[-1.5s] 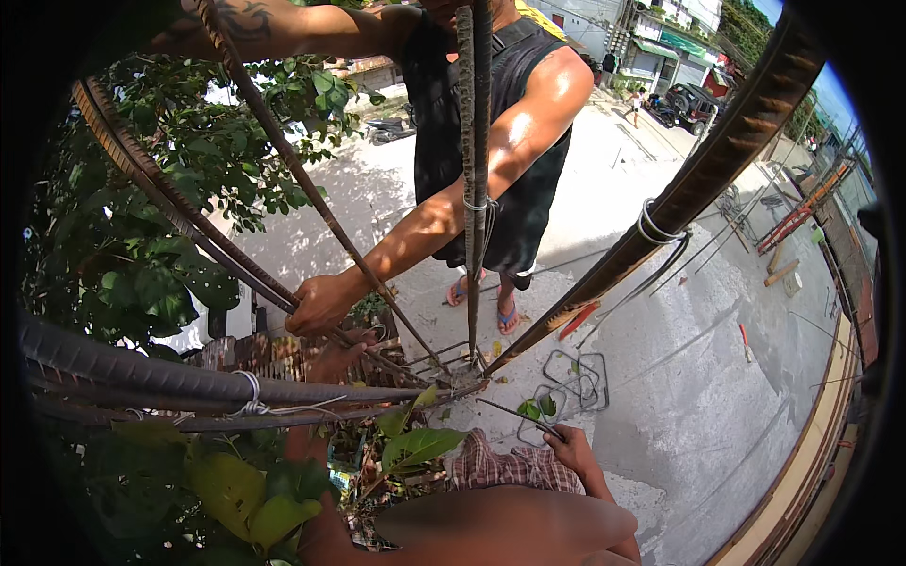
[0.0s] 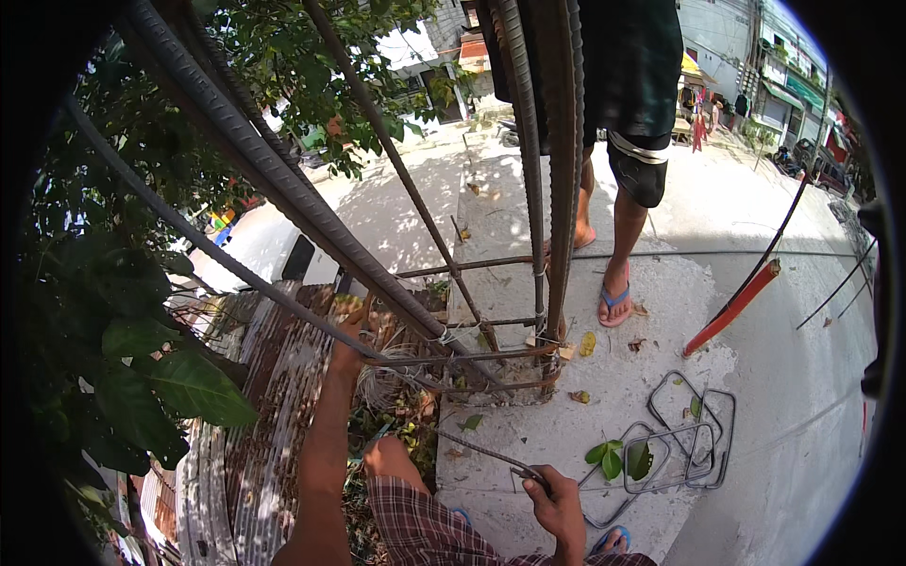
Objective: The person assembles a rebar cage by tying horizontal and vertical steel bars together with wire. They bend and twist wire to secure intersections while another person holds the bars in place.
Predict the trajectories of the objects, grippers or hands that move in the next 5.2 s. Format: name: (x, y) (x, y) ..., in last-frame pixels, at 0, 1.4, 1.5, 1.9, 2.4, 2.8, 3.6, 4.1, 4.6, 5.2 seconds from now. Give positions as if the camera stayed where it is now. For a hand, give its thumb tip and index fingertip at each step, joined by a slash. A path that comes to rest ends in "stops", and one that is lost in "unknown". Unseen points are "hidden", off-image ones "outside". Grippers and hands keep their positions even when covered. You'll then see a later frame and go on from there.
hooked rebar tying tool: (495, 456) (494, 446) (506, 446) (495, 468) (480, 478) (510, 493) (514, 503) (480, 416) (460, 397) (457, 397)
bundle of silver tie wires: hidden (378, 373) (378, 373) (386, 363) (326, 349) (425, 412) (552, 398) stops
folded piece of tie wire: hidden hidden hidden hidden (253, 327) (351, 418) (422, 414) (414, 334) stops
left hand: (360, 317)/(367, 311) (386, 295)/(392, 302) (357, 292)/(366, 294) (372, 357)/(373, 342) (288, 334)/(296, 321) (397, 432)/(404, 422) (426, 430)/(437, 429) (389, 301)/(401, 297) (380, 320)/(393, 321) (384, 323)/(393, 328)
right hand: (523, 479)/(527, 478) (516, 495)/(520, 496) (522, 499)/(526, 501) (516, 509)/(529, 518) (505, 508)/(518, 512) (523, 515)/(537, 522) (530, 536)/(539, 546) (477, 440)/(467, 452) (459, 418)/(446, 431) (458, 416)/(447, 438)

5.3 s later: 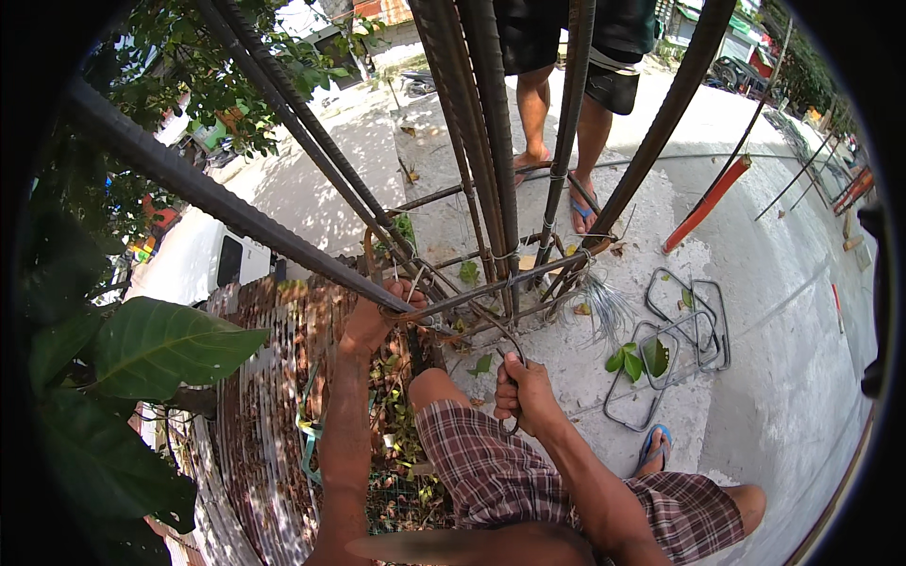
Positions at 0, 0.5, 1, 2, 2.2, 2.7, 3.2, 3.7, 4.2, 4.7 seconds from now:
hooked rebar tying tool: (501, 327) (511, 320) (505, 317) (521, 314) (517, 311) (522, 306) (484, 363) (493, 345) (474, 376) (468, 376)
folded piece of tie wire: (413, 286) (416, 279) (416, 276) (417, 278) (419, 274) (421, 266) (416, 281) stops
left hand: (394, 283)/(405, 284) (415, 287)/(424, 286) (423, 269)/(435, 257) (425, 273)/(432, 259) (431, 268)/(436, 255) (445, 257)/(448, 229) (409, 261)/(425, 263) (415, 270)/(429, 266) (300, 189)/(303, 186) (294, 91)/(328, 125)
right hand: (511, 351)/(508, 379) (519, 341)/(519, 369) (521, 340)/(522, 366) (530, 326)/(535, 351) (529, 327)/(535, 354) (528, 328)/(539, 356) (505, 375)/(513, 367) (526, 392)/(537, 387) (489, 389)/(501, 398) (484, 389)/(494, 403)

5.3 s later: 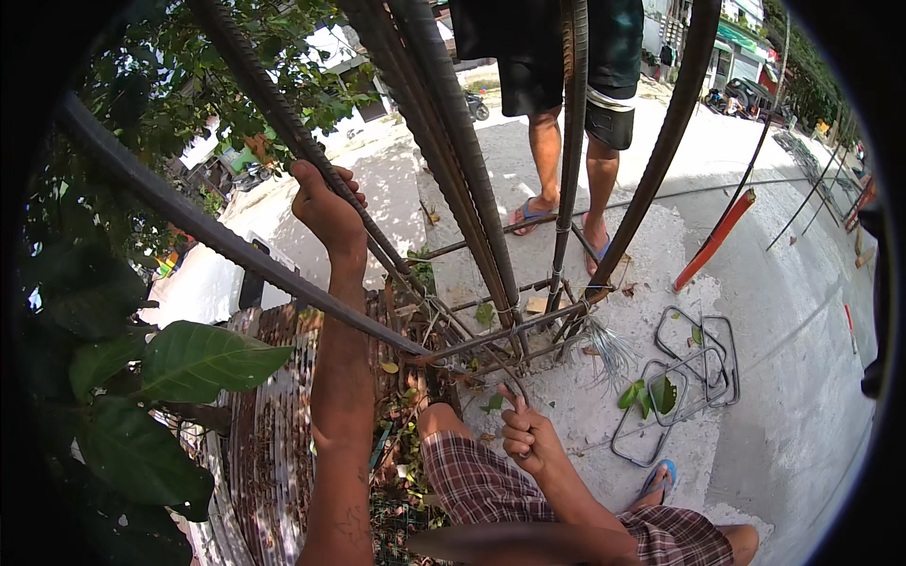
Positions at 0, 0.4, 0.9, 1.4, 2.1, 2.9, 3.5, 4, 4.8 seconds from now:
hooked rebar tying tool: (507, 374) (511, 346) (513, 380) (458, 411) (505, 373) (475, 406) (566, 460) (716, 398) (762, 427)
folded piece of tie wire: hidden hidden hidden hidden hidden hidden hidden (572, 336) (521, 376)
left hand: (291, 164)/(345, 180) (293, 161)/(347, 178) (297, 166)/(351, 179) (294, 167)/(349, 182) (297, 166)/(349, 178) (298, 172)/(346, 182) (282, 276)/(317, 255) (571, 342)/(570, 334) (517, 394)/(524, 378)
right hand: (519, 395)/(507, 391) (530, 380)/(530, 374) (564, 386)/(549, 369) (484, 431)/(476, 451) (537, 386)/(515, 393) (480, 441)/(480, 458) (612, 482)/(631, 471) (673, 440)/(691, 442) (711, 397)/(698, 385)

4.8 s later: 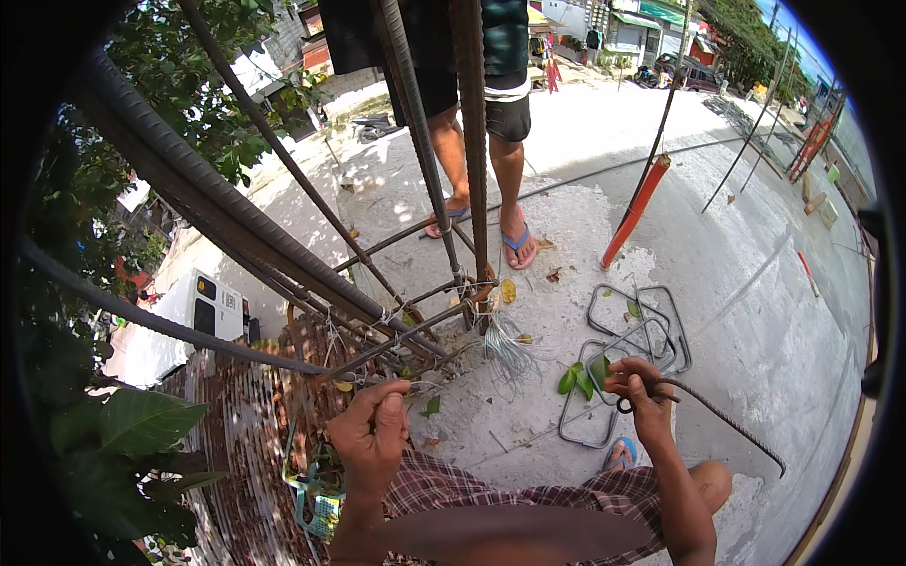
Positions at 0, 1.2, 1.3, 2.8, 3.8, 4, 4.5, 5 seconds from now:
left hand: (393, 402)/(401, 386) (854, 367)/(812, 363) unknown
right hand: (632, 378)/(618, 366) (864, 363)/(856, 381) unknown

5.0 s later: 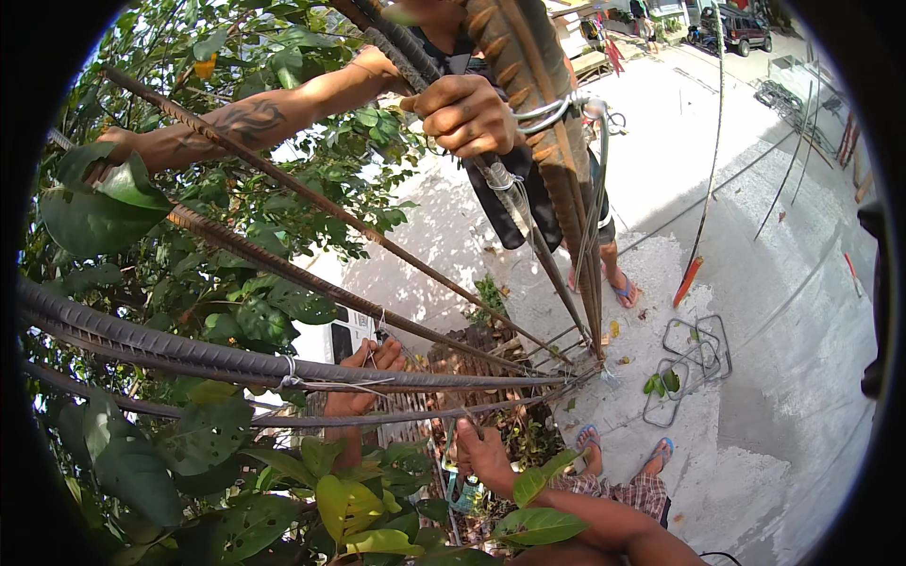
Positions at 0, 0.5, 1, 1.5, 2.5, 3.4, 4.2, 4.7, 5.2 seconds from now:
hooked rebar tying tool: (462, 408) (447, 405) (446, 406) (408, 413) (478, 392) (452, 389) (421, 420) (472, 397) (470, 382)
left hand: (365, 341)/(376, 346) (369, 335)/(384, 319) (385, 331)/(395, 332) (374, 324)/(401, 320) (400, 322)/(416, 329) (389, 327)/(405, 333) (387, 322)/(402, 320) (391, 326)/(406, 313) (396, 325)/(409, 316)
right hand: (462, 421)/(475, 450) (457, 420)/(465, 451) (470, 441)/(470, 427) (435, 454)/(455, 472) (496, 419)/(487, 438) (485, 440)/(488, 425) (431, 463)/(444, 463) (481, 428)/(489, 462) (485, 415)/(496, 402)

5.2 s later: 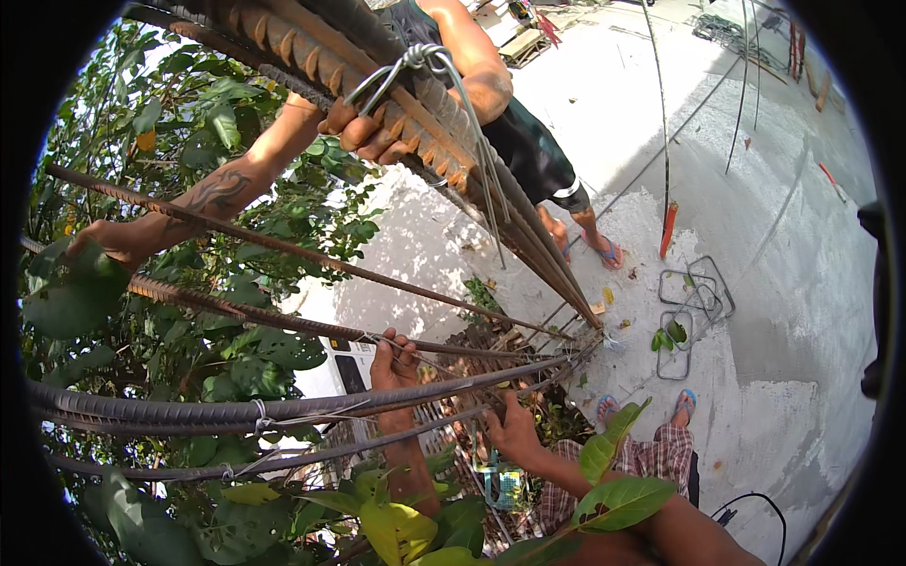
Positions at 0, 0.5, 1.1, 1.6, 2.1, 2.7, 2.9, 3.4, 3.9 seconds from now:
hooked rebar tying tool: (467, 385) (467, 419) (449, 403) (409, 459) (458, 405) (474, 398) (490, 403) (495, 398) (497, 402)
left hand: (380, 345)/(391, 334) (369, 358)/(391, 355) (368, 352)/(389, 360) (357, 356)/(388, 332) (366, 345)/(390, 335) (386, 342)/(395, 350) (388, 343)/(391, 344) (371, 341)/(372, 318) (388, 355)/(373, 324)
right hand: (489, 414)/(498, 398) (485, 453)/(489, 454) (490, 435)/(500, 418) (446, 494)/(456, 496) (483, 433)/(491, 418) (494, 424)/(498, 438) (503, 410)/(499, 436) (501, 404)/(500, 417) (500, 388)/(495, 407)

